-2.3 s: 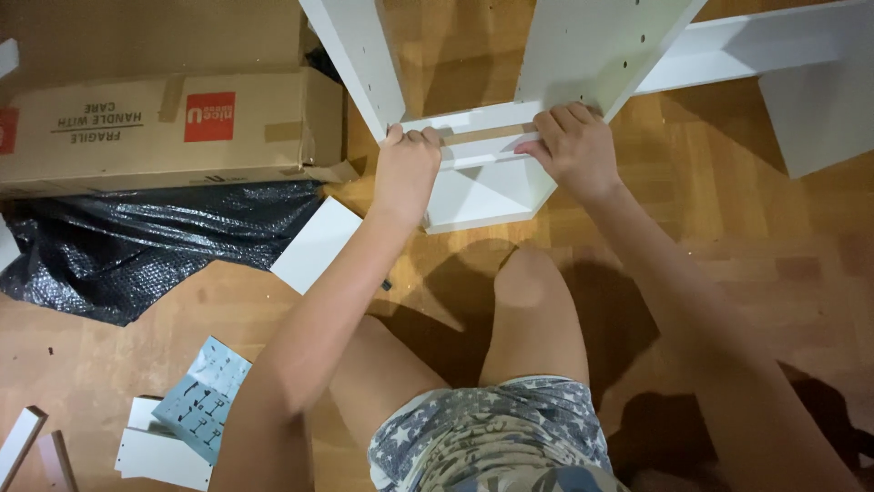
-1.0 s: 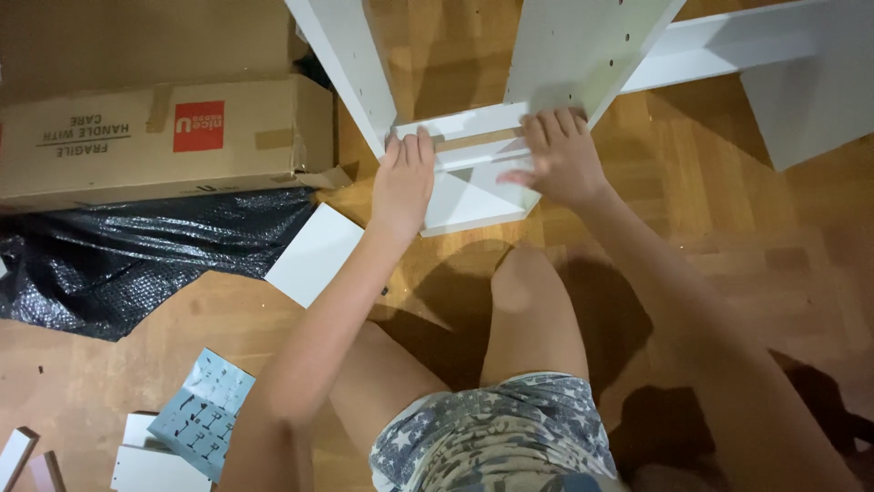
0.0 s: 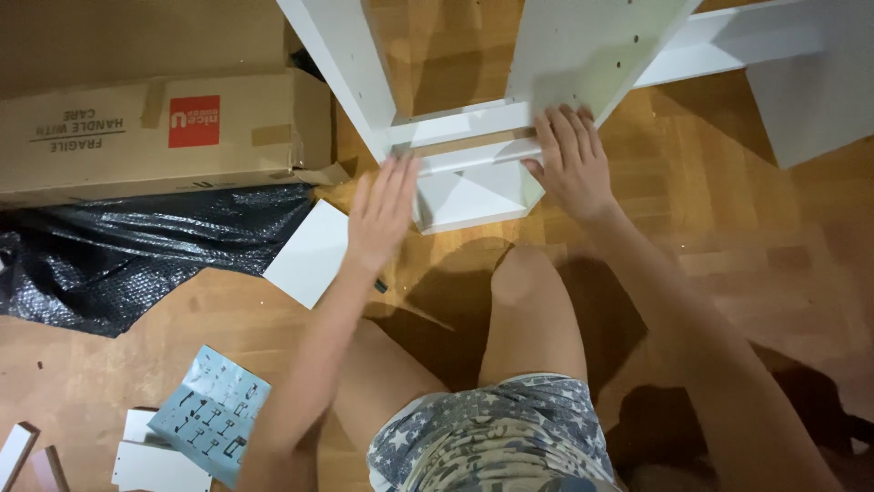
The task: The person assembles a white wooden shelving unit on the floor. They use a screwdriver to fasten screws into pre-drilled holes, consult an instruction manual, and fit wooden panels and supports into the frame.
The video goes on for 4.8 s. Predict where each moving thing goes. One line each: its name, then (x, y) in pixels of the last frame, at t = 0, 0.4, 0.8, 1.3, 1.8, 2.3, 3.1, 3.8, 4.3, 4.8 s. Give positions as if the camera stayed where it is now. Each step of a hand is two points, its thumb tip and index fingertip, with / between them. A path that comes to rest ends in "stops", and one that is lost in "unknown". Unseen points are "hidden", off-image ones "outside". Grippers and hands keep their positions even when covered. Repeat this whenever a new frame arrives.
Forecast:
white wooden support strip with a bare brown edge: (485, 149) (482, 153) (481, 153) (482, 151) (477, 155) (478, 153) (467, 166) (470, 166) (464, 169) (476, 155)
left hand: (391, 188)/(412, 161) (398, 195)/(364, 169) (383, 189)/(376, 185) (384, 179)/(370, 169) (395, 174)/(378, 176) (423, 200)/(402, 195) (532, 170)/(534, 167) (529, 162)/(534, 162) (527, 165)/(533, 165) (392, 183)/(411, 172)
right hand: (521, 158)/(542, 117) (440, 194)/(450, 131) (391, 189)/(401, 159) (390, 187)/(404, 162) (441, 179)/(451, 153) (520, 172)/(534, 128) (554, 144)/(553, 130) (563, 145)/(558, 128) (550, 152)/(550, 137) (431, 174)/(436, 144)

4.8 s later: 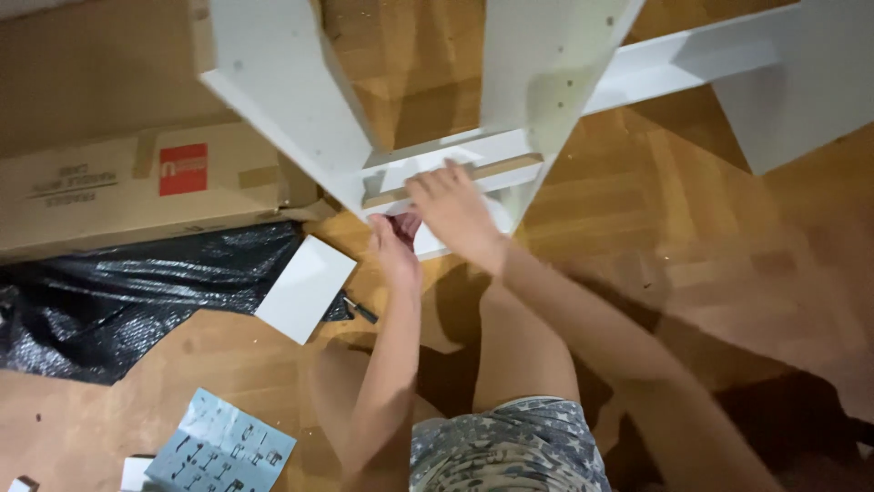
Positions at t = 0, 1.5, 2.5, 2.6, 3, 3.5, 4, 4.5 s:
left hand: (375, 219)/(394, 206) (389, 187)/(354, 169) (387, 202)/(369, 185) (388, 201)/(369, 207) (494, 194)/(482, 160) (541, 168)/(533, 152) (543, 164)/(535, 148) (546, 171)/(525, 151)
right hand: (410, 210)/(413, 182) (389, 207)/(386, 186) (428, 189)/(433, 167) (492, 182)/(495, 161) (559, 175)/(563, 153) (540, 181)/(534, 171) (544, 177)/(543, 156) (542, 178)/(544, 161)

